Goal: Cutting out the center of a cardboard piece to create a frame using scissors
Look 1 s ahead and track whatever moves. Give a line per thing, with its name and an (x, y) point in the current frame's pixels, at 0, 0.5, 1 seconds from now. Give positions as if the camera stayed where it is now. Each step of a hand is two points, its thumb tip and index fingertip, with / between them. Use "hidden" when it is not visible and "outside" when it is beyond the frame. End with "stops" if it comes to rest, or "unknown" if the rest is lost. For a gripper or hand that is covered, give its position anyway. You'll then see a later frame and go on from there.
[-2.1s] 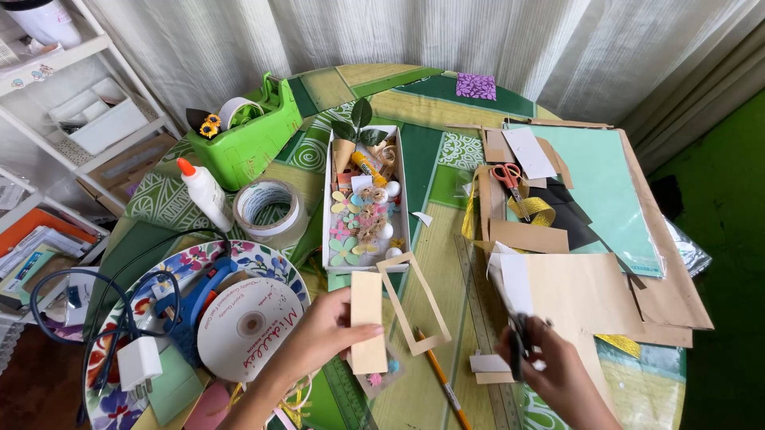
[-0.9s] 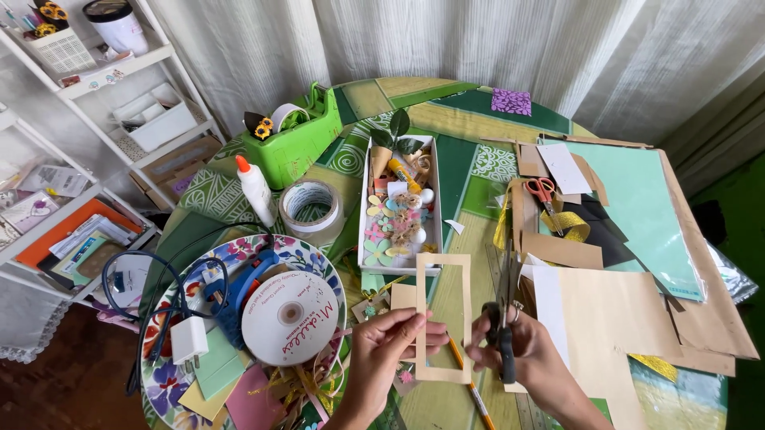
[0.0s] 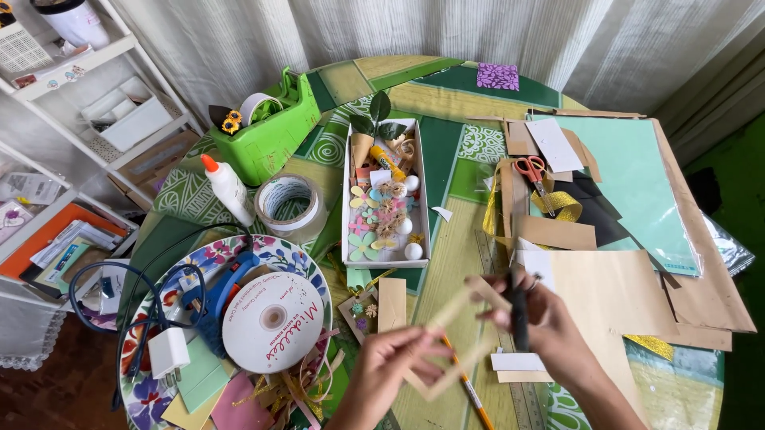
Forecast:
beige cardboard frame: (454, 338) (412, 308) (522, 340)
large black-handled scissors: (518, 287) (473, 334) (614, 263)
left hand: (427, 343)/(445, 340) (386, 330)/(407, 308) (417, 345)/(449, 381)
right hand: (492, 320)/(494, 294) (431, 386)/(448, 364) (534, 305)/(548, 297)

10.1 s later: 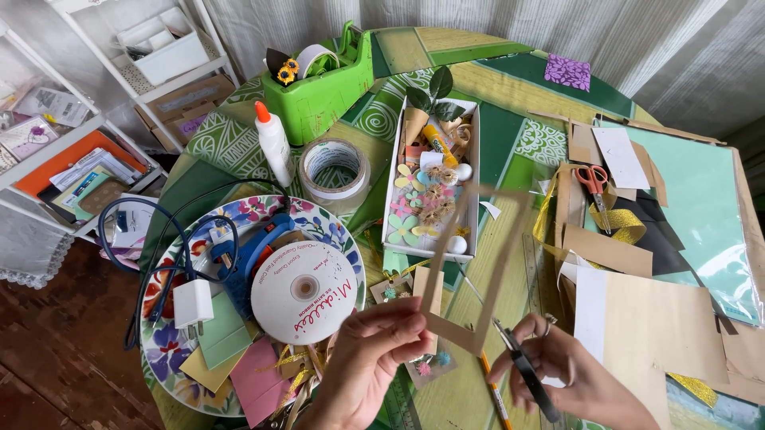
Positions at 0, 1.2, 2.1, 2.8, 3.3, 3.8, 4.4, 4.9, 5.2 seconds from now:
beige cardboard frame: (475, 269) (471, 284) (474, 292) (475, 292) (452, 290) (455, 297) (457, 295) stops
large black-handled scissors: (514, 349) (469, 373) (475, 379) (473, 379) (463, 382) (466, 385) (463, 382) stops
left hand: (418, 326)/(420, 302) (445, 345)/(444, 335) (459, 353)/(452, 351) (460, 355)/(453, 348) (436, 336)/(433, 324) stops
right hand: (515, 387)/(512, 350) (483, 368)/(450, 393) outside/(480, 379) (490, 389)/(454, 393) (451, 420)/(437, 407) (474, 375)/(445, 405) (472, 384)/(452, 401) (453, 416)/(441, 406) (450, 421)/(439, 405)

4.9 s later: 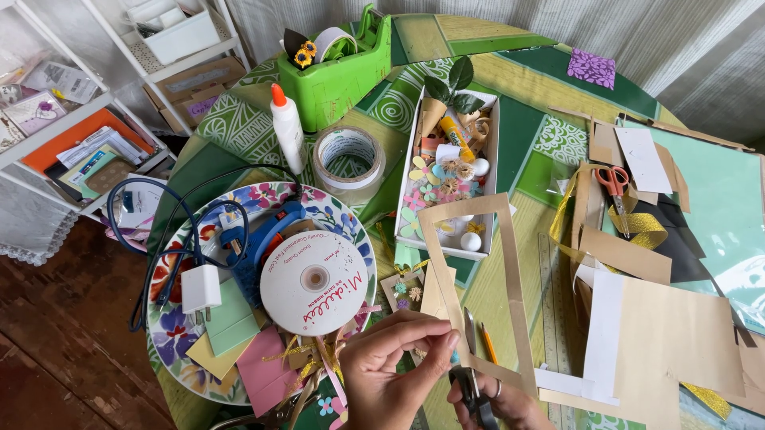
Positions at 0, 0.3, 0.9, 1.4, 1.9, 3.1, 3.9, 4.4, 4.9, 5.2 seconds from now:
beige cardboard frame: (478, 291) (480, 290) (469, 294) (481, 302) (482, 301) (478, 314) (481, 315) (472, 306) (486, 317) (488, 323)
left hand: (455, 336)/(454, 327) (456, 338)/(455, 326) (445, 334)/(444, 325) (454, 340)/(453, 331) (454, 338)/(453, 332) (448, 329)/(445, 323) (449, 331)/(444, 325) (441, 327)/(436, 311) (452, 329)/(449, 321) (460, 332)/(456, 324)
right hand: (460, 413)/(448, 403) (458, 419)/(446, 402) (459, 427)/(441, 407) (481, 381)/(446, 402) (472, 389)/(452, 403) (463, 385)/(451, 402) (468, 390)/(453, 403) (473, 387)/(452, 408) stops

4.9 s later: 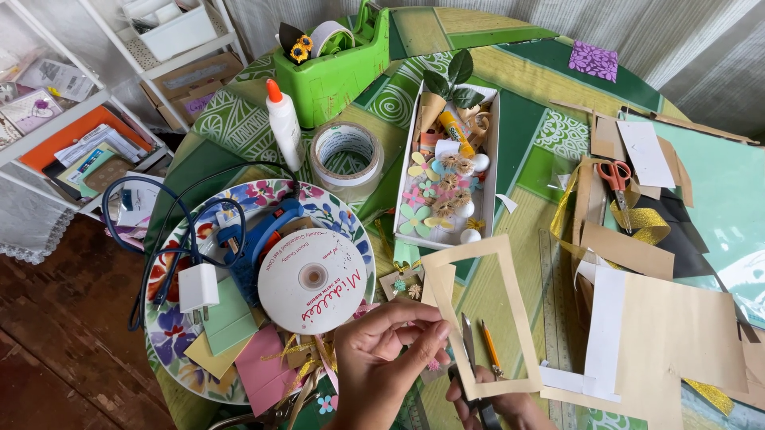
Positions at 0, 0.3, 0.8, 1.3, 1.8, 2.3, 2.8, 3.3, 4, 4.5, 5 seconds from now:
beige cardboard frame: (483, 319) (485, 325) (493, 328) (493, 329) (492, 326) (481, 325) (499, 345) (497, 345) (495, 342) (502, 357) (506, 361)
left hand: (448, 331)/(445, 323) (456, 333)/(453, 325) (456, 335)/(456, 328) (455, 336)/(455, 329) (455, 335)/(455, 327) (447, 328)/(445, 319) (459, 339)/(457, 330) (456, 337)/(456, 332) (456, 339)/(455, 334) (458, 341)/(459, 334) (464, 343)/(463, 335)
right hand: (477, 389)/(452, 398) (476, 388)/(452, 395) (473, 399)/(453, 399) (472, 409)/(455, 402) (471, 396)/(457, 400) (472, 423)/(456, 412) (471, 390)/(457, 400) (469, 411)/(455, 406) (461, 428)/(462, 409) (486, 393)/(459, 404) (481, 395)/(462, 406)

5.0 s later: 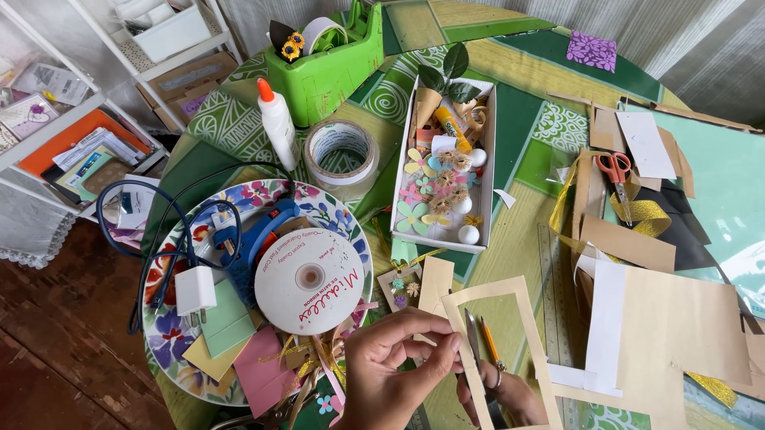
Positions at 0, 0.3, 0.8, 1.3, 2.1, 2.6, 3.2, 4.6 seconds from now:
beige cardboard frame: (502, 360) (502, 362) (503, 365) (507, 371) (502, 366) (511, 373) (512, 373) (507, 370)
right hand: (480, 392)/(462, 404) outside/(463, 407) (467, 384)/(454, 401) (466, 372)/(465, 404) (465, 421)/(460, 405) (469, 361)/(458, 397) (465, 426)/(444, 384) (463, 424)/(449, 372)

